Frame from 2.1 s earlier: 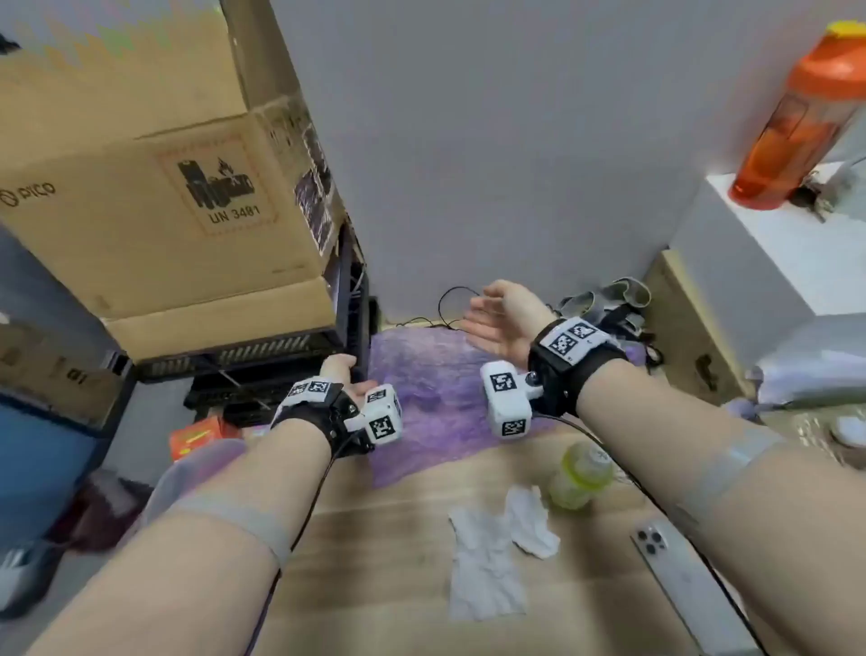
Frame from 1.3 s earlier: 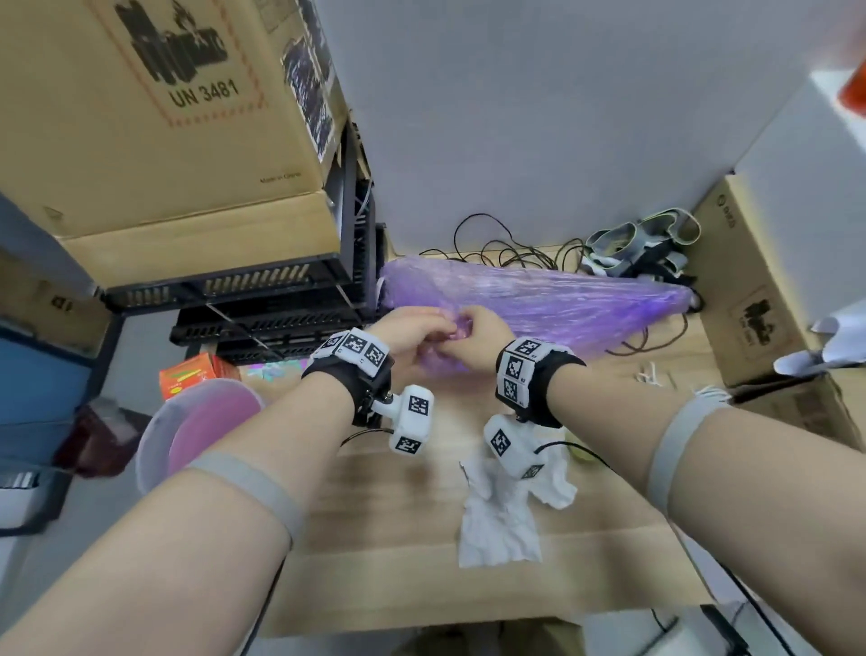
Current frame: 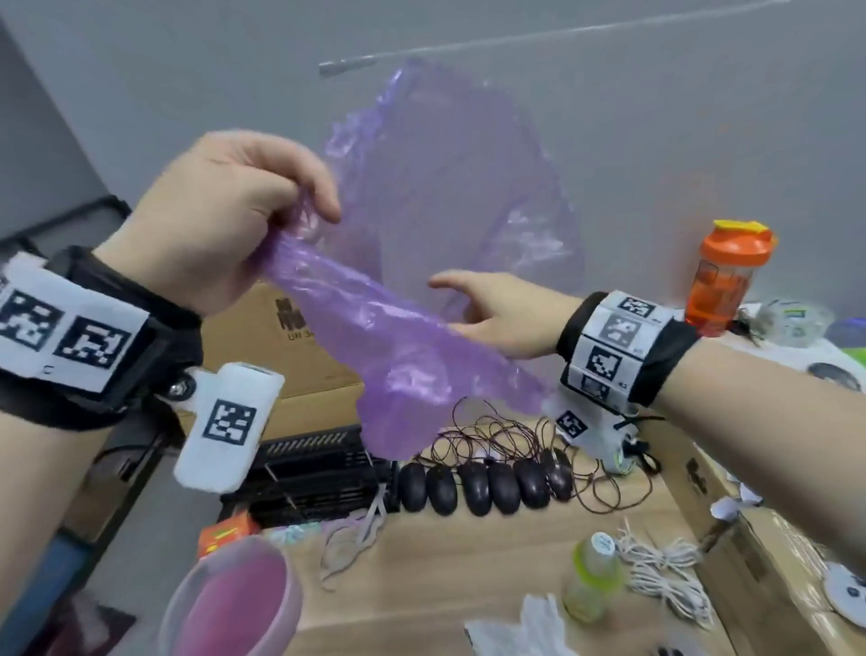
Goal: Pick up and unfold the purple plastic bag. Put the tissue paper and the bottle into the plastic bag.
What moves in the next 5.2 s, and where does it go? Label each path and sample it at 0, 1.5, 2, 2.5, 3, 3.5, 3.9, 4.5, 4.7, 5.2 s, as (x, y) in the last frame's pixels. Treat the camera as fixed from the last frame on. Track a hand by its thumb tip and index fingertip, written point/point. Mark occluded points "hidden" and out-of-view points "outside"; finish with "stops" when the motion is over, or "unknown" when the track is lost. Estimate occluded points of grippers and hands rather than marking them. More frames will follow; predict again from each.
purple plastic bag: (433, 264) (401, 641) (440, 625) (481, 621) (483, 621) (487, 608) (476, 608) (472, 581) (465, 561) (444, 521)
white tissue paper: (525, 634) (525, 634) outside (459, 599) (483, 592) (483, 592) hidden hidden hidden hidden
small green-labelled bottle: (593, 579) (593, 579) (593, 579) (593, 579) (593, 579) (569, 526) (486, 522) (446, 584) (440, 582) hidden
left hand: (288, 231)/(342, 217) (344, 531)/(387, 486) (400, 533)/(421, 463) (438, 562)/(488, 480) (414, 538)/(444, 456) (421, 520)/(428, 435) (410, 497)/(403, 435) (414, 466)/(441, 443) (383, 452)/(417, 429) (355, 402)/(389, 370)
right hand: (442, 323)/(434, 294) outside/(518, 605) outside (447, 616)/(442, 622) (524, 515)/(527, 516) (611, 473)/(623, 492) (531, 458)/(545, 481) (504, 562)/(496, 551) (542, 587)/(571, 535) (543, 427)/(554, 430)

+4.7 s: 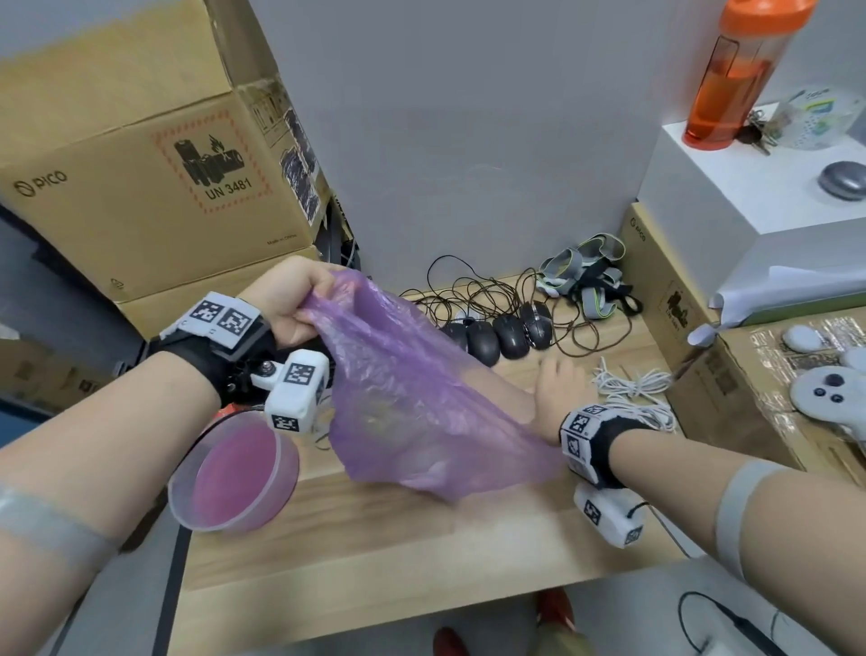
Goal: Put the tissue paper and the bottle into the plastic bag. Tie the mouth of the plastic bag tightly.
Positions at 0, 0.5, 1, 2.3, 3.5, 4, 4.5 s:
purple plastic bag: (419, 403) (396, 365) (448, 352) (460, 239) (444, 204) (484, 220) (495, 266)
left hand: (326, 308)/(365, 281) (284, 256)/(322, 215) (440, 280)/(436, 266) (456, 372)/(410, 262) (468, 262)/(467, 265) (462, 254)/(478, 262) (506, 328)/(454, 270)
right hand: (515, 423)/(544, 376) (509, 265)/(521, 264) (420, 249)/(420, 253) (454, 278)/(445, 291) (411, 338)/(413, 283) (431, 318)/(423, 298) (457, 317)/(450, 308)

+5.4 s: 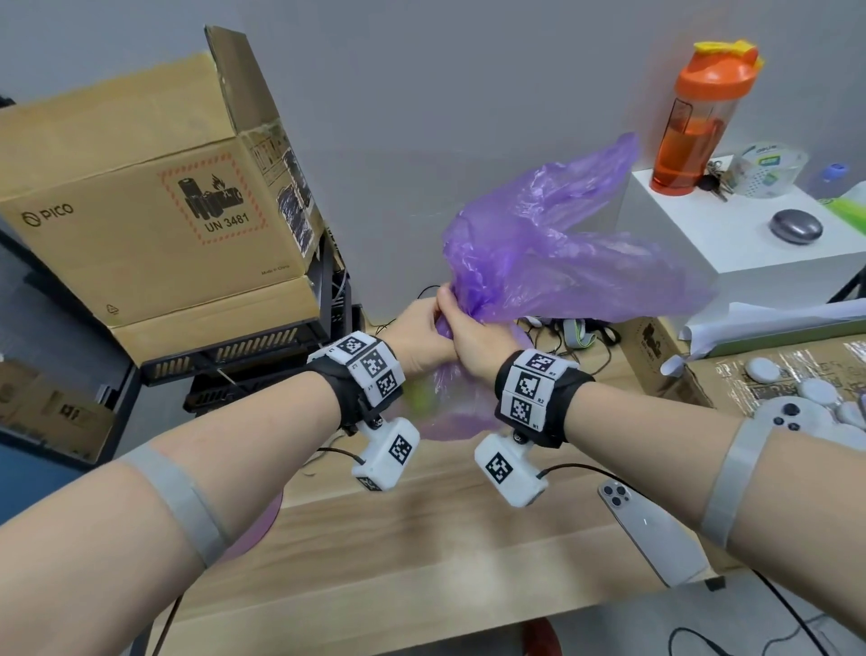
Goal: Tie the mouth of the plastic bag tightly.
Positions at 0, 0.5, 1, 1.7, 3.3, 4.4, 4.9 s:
purple plastic bag: (501, 291) (480, 295) (468, 307) (495, 312) (492, 405) (500, 397) (495, 401)
left hand: (474, 352)/(476, 318) (446, 363)/(436, 360) (430, 375)/(430, 372) (474, 333)/(477, 345) (503, 354)/(498, 360) (479, 341)/(482, 352) (483, 355)/(477, 355)
right hand: (442, 287)/(441, 303) (441, 280)/(428, 308) (500, 196)/(496, 211) (521, 182)/(529, 198) (510, 358)/(508, 354) (479, 360)/(494, 346) (497, 357)/(494, 340)

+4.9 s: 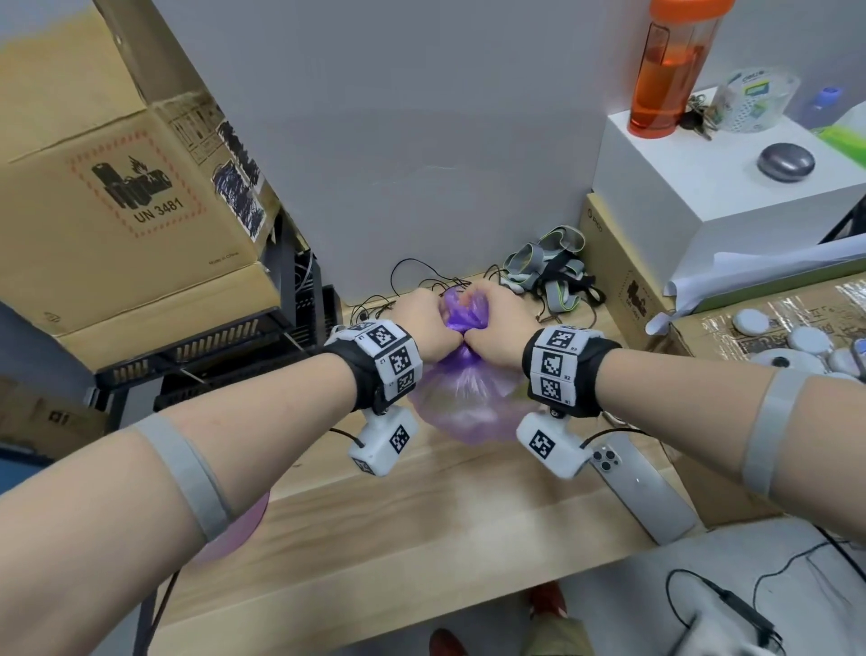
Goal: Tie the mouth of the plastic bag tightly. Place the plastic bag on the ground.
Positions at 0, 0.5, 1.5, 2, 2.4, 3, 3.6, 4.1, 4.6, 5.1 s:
purple plastic bag: (468, 381) (456, 382) (453, 392) (454, 390) (452, 386) (445, 395) (446, 407) (434, 434) (436, 438) (396, 494)
small green-labelled bottle: hidden hidden hidden (493, 406) (490, 404) (467, 421) (462, 440) (437, 483) (470, 465) (435, 518)
left hand: (453, 333)/(445, 334) (440, 325)/(430, 297) (457, 339)/(453, 337) (462, 327)/(452, 336) (446, 324)/(455, 321) (449, 324)/(458, 323) (450, 342)/(449, 360) (437, 387)/(431, 387) (445, 390)/(443, 393) (404, 418)/(390, 435)
right hand: (468, 334)/(463, 315) (460, 320)/(474, 318) (467, 328)/(465, 305) (481, 347)/(452, 336) (462, 334)/(447, 302) (452, 332)/(459, 332) (453, 325)/(452, 323) (454, 313)/(453, 312) (439, 327)/(444, 333) (396, 345)/(396, 347)

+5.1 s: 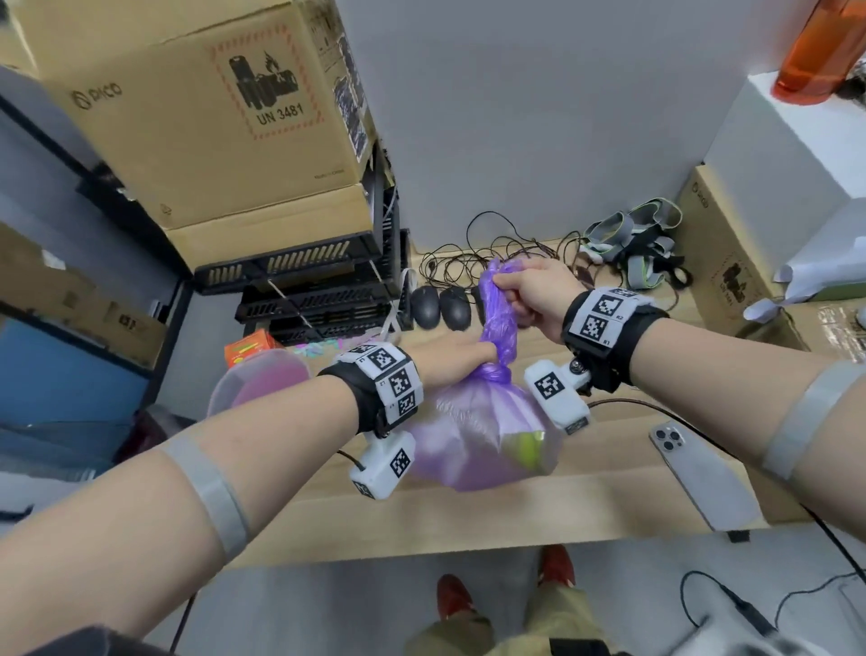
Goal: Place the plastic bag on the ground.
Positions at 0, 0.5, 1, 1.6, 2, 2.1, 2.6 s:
purple plastic bag: (480, 419) (296, 489) outside outside outside outside outside
small green-labelled bottle: (517, 448) (345, 488) (114, 620) outside hidden hidden hidden
left hand: (500, 349)/(487, 361) (276, 422)/(291, 440) outside/(30, 584) outside outside outside outside
right hand: (498, 280)/(501, 280) (250, 342)/(250, 343) outside outside outside outside outside

